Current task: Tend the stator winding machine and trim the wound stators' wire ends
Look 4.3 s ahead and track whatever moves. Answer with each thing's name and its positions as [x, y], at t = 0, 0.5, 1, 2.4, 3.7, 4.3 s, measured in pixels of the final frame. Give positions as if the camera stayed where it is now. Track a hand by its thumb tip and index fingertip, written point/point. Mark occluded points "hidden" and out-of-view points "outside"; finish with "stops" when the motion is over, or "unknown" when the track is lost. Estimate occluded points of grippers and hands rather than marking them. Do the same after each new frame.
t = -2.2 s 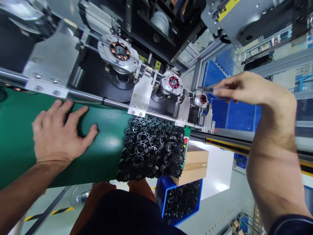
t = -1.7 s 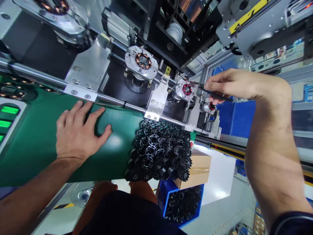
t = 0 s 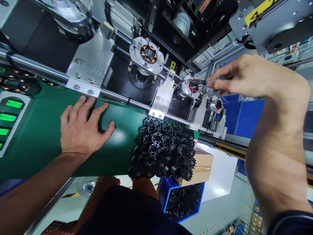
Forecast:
small wire cutters: [205, 82] [208, 68] [190, 62] [167, 46] outside outside
left hand: [114, 120]/[106, 104] [114, 121]/[110, 105] [114, 121]/[112, 105] [115, 122]/[113, 105] [117, 122]/[115, 106] [118, 123]/[116, 106]
right hand: [212, 85]/[209, 87] [203, 72]/[204, 79] [178, 51]/[186, 69] [162, 42]/[168, 53] outside outside

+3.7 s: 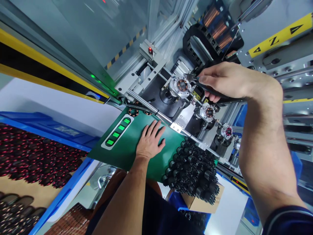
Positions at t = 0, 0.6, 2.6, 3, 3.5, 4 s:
small wire cutters: [210, 90] [206, 87] [212, 205] stops
copper-wound stator: [182, 85] [182, 85] [182, 85] [182, 87] [181, 89] [149, 151]
copper-wound stator: [209, 112] [209, 112] [209, 112] [209, 112] [202, 112] [206, 120]
left hand: [163, 139]/[165, 127] [164, 139]/[165, 127] [154, 149]/[151, 136] [181, 98]/[183, 87] [183, 99]/[181, 90] [149, 155]/[148, 155]
right hand: [201, 79]/[206, 91] [192, 81]/[201, 86] [227, 211]/[220, 198] [206, 131]/[209, 117] [195, 119]/[199, 116] [193, 132]/[197, 127]

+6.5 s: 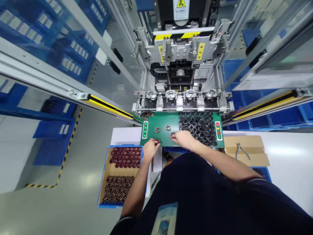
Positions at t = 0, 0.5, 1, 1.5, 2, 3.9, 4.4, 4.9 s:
red-wound stator: [157, 142] [158, 134] stops
unwound black stator core: hidden hidden hidden [170, 140] [169, 143] [187, 90] stops
unwound black stator core: hidden hidden hidden [208, 138] [225, 145] hidden hidden [210, 91]
left hand: [159, 144]/[158, 145] [166, 144]/[165, 139] [186, 135]/[186, 134] [172, 141]/[167, 137] [172, 143]/[169, 139] [192, 95]/[188, 87] [187, 96]/[188, 89] [190, 96]/[190, 90]

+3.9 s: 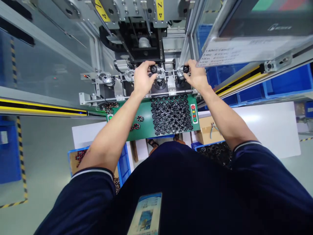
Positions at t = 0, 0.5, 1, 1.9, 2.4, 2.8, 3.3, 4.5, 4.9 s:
unwound black stator core: hidden hidden hidden hidden [152, 130] [146, 134] [143, 134] [145, 134] [140, 134]
unwound black stator core: hidden hidden hidden hidden [166, 129] [196, 129] [198, 128] [198, 128] [200, 122]
left hand: [160, 75]/[154, 65] [157, 77]/[157, 67] [160, 77]/[160, 69] [160, 120]/[159, 116] [158, 132]/[150, 121] [149, 136]/[142, 127] [147, 134]/[143, 130] [149, 134]/[145, 130] [144, 132]/[140, 128]

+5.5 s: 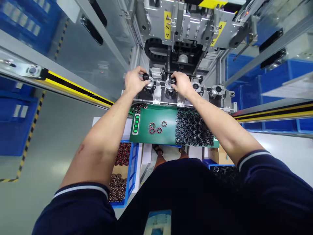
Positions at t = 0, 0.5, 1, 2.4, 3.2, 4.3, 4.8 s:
red-wound stator: [159, 131] [159, 131] [159, 131] [159, 131] [165, 163] outside [208, 229]
left hand: [148, 83]/[146, 74] [146, 84]/[148, 77] [150, 89]/[151, 75] [161, 140]/[157, 136] [170, 165]/[159, 155] outside outside
right hand: [170, 85]/[170, 78] [171, 85]/[171, 80] [172, 90]/[169, 79] [219, 104]/[222, 90] [219, 146]/[218, 138] outside/[197, 227] outside/[203, 205]

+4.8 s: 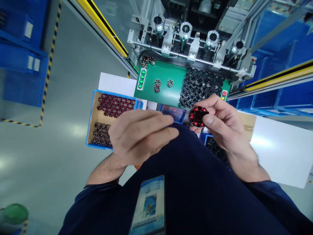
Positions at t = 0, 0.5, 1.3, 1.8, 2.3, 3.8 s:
red-wound stator: [198, 117] [193, 125] [200, 119] [189, 114] [190, 122] [179, 129]
left hand: [175, 129]/[176, 130] [186, 130]/[182, 124] [172, 111]/[174, 114] [181, 116]/[180, 119] [184, 125]/[183, 120] [194, 124]/[184, 120]
right hand: [202, 119]/[197, 109] [198, 132]/[193, 117] [204, 124]/[204, 107] [186, 132]/[200, 108] [186, 137]/[193, 106] [221, 125]/[218, 120]

